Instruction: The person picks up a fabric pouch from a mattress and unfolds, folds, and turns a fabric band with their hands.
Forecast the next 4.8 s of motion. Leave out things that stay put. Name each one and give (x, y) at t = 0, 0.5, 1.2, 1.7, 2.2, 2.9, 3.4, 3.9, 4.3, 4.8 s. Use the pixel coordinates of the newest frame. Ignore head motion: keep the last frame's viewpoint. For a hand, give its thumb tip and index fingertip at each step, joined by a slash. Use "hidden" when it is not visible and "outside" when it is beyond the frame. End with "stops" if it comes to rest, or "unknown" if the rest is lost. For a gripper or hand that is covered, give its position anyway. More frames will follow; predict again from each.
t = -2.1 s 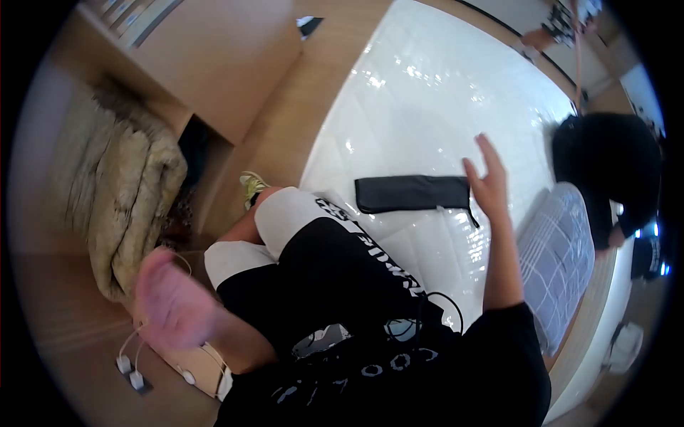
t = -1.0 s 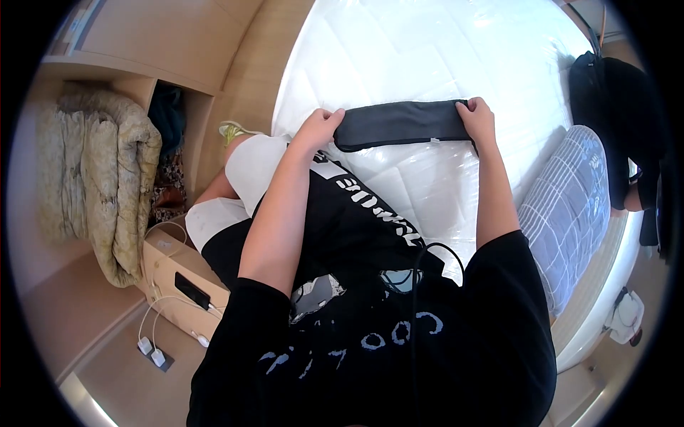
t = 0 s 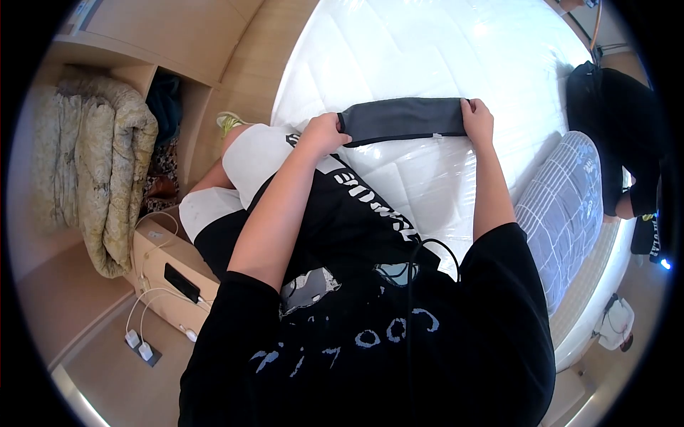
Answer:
gray and green cloth: (403, 118) (402, 119) (402, 119) (391, 98) (333, 84) (206, 58) (188, 102) (198, 152) (239, 100) (267, 92)
left hand: (345, 138)/(336, 132) (346, 143)/(332, 131) (346, 122)/(334, 123) (299, 87)/(299, 87) (209, 98)/(215, 96) (136, 91)/(138, 94) (211, 106)/(215, 98) (172, 220)/(175, 170) (183, 279)/(171, 291) (180, 286)/(173, 300)
right hand: (463, 100)/(467, 106) (463, 99)/(467, 105) (468, 99)/(474, 105) (481, 87)/(479, 89) (462, 59)/(446, 70) (386, 7)/(397, 21) (223, 103)/(233, 94) (232, 136)/(242, 118) (256, 117)/(266, 101) (274, 95)/(288, 82)

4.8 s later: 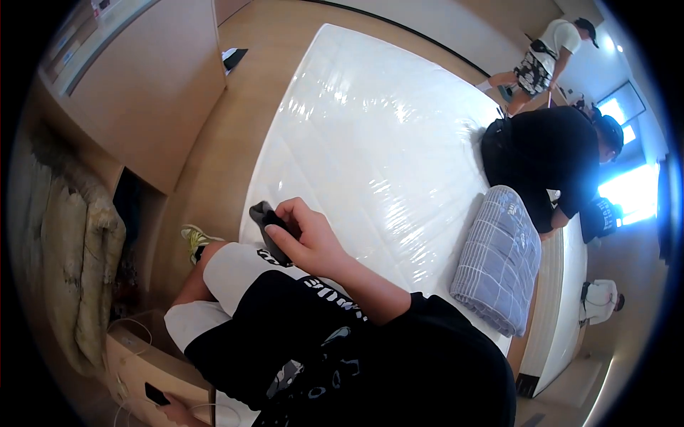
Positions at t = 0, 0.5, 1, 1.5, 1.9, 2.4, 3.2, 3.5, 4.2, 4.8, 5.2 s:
gray and green cloth: (273, 230) (279, 229) (277, 221) (267, 287) (243, 291) (249, 292) (263, 269) (273, 265) (261, 269) (254, 262) (261, 282)
left hand: (164, 392)/(158, 406) (159, 391)/(158, 404) (145, 333)/(131, 324) (265, 292)/(253, 276) (227, 282)/(220, 272) (252, 290)/(239, 274) (231, 268)/(231, 260) (242, 264)/(255, 251) (248, 273)/(222, 258) (248, 276)/(233, 272) (277, 298)/(268, 274)
right hand: (271, 229)/(279, 218) (282, 228)/(292, 219) (287, 226)/(290, 209) (271, 289)/(261, 265) (266, 283)/(259, 267) (265, 288)/(258, 274) (280, 237)/(277, 234) (281, 239)/(277, 237) (279, 252)/(276, 246) (266, 252)/(260, 238) (265, 268)/(253, 255)

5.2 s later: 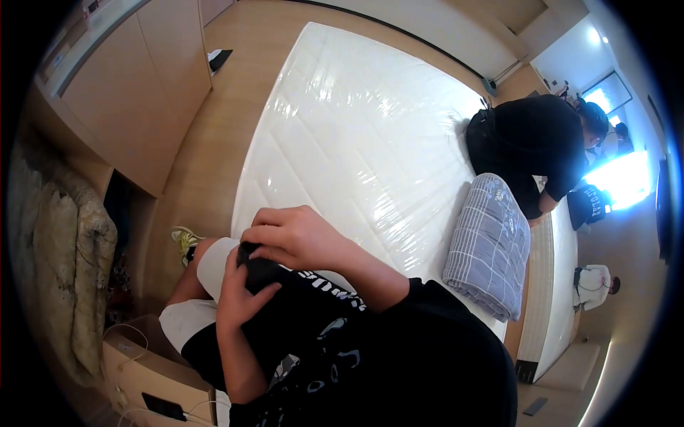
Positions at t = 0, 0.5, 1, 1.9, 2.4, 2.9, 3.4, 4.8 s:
gray and green cloth: (258, 269) (261, 277) (236, 283) (249, 237) (258, 240) (258, 247) (261, 249) (219, 261)
left hand: (274, 286)/(263, 262) (274, 298)/(267, 265) (259, 284)/(248, 259) (144, 420)/(168, 403) outside outside outside (175, 265)/(186, 259)
right hand: (262, 253)/(250, 240) (262, 264)/(250, 253) (250, 287)/(236, 282) (265, 230)/(253, 218) (262, 229)/(256, 216) (265, 231)/(257, 219) (267, 230)/(259, 220) (237, 212)/(234, 213)

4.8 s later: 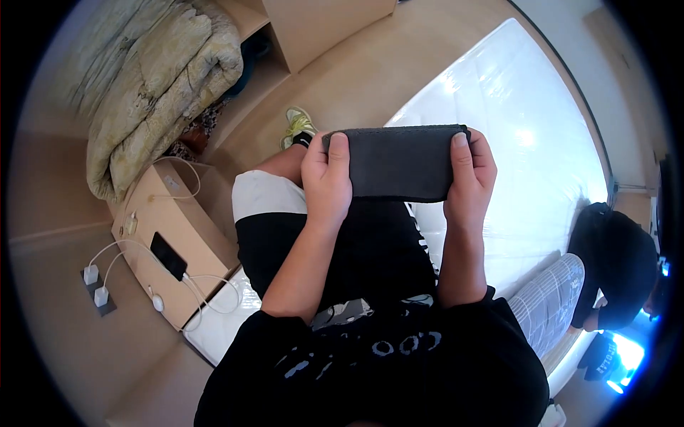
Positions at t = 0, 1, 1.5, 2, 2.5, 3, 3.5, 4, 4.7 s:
gray and green cloth: (398, 163) (360, 193) (367, 159) (373, 162) (373, 160) (383, 177) (381, 164) (382, 165) (371, 179)
left hand: (337, 135)/(350, 137) (345, 151)/(334, 139) (351, 152)/(356, 136) (359, 163)/(361, 141) (356, 166)/(356, 135) (353, 171)/(352, 171) (349, 177)/(359, 174) (349, 191)/(357, 156) (354, 173)/(360, 147)
right hand: (460, 134)/(448, 132) (370, 181)/(355, 175) (390, 153)/(379, 149) (393, 154)/(385, 142) (400, 157)/(392, 141) (407, 157)/(394, 138) (407, 159)/(394, 144) (397, 170)/(413, 123) (401, 167)/(387, 149)

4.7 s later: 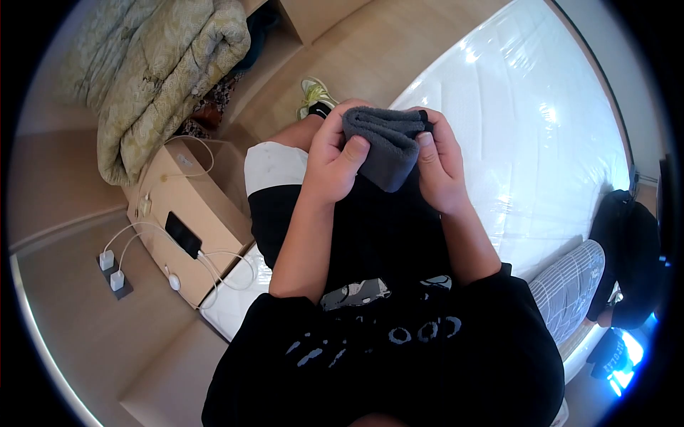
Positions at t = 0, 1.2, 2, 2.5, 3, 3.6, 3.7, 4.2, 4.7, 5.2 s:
gray and green cloth: (386, 146) (405, 125) (509, 182) (484, 186) (471, 230) (428, 175) (445, 154) (505, 117) (573, 78) (493, 19)
left hand: (366, 138)/(373, 111) (376, 125)/(367, 99) (502, 181)/(470, 133) (486, 150)/(461, 140) (463, 198)/(461, 187) (413, 141)/(418, 123) (437, 143)/(436, 108) (495, 109)/(490, 91) (568, 68)/(563, 49) (482, 20)/outside
right hand: (419, 133)/(403, 112) (426, 122)/(436, 97) (556, 199)/(522, 143) (529, 163)/(501, 142) (523, 208)/(500, 179) (490, 142)/(462, 132) (501, 126)/(481, 114) (519, 126)/(522, 93) (579, 82)/(586, 70) (502, 23)/(511, 18)

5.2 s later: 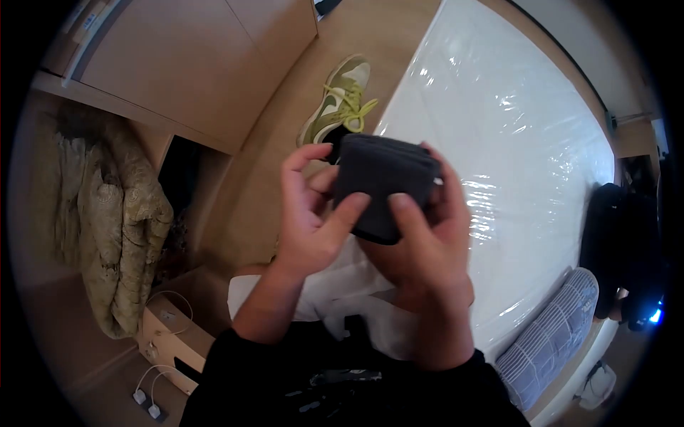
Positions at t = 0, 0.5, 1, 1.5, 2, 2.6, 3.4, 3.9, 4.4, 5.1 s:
gray and green cloth: (383, 184) (375, 197) (374, 187) (365, 185) (348, 202) (339, 204) (274, 278) (272, 239) (207, 233) (296, 214)
left hand: (364, 201)/(322, 146) (365, 235)/(350, 187) (364, 229)/(348, 177) (362, 227)/(352, 198) (325, 209)/(318, 182) (275, 196)/(278, 194) (281, 288)/(243, 283) (261, 223)/(256, 213) (127, 213)/(133, 210) (249, 178)/(251, 182)
right hand: (396, 196)/(421, 146) (405, 189)/(399, 163) (391, 195)/(404, 152) (371, 211)/(379, 170) (365, 205)/(371, 176) (409, 181)/(397, 170) (294, 292)/(266, 234) (308, 245)/(314, 239) (311, 218)/(322, 213) (350, 217)/(355, 172)

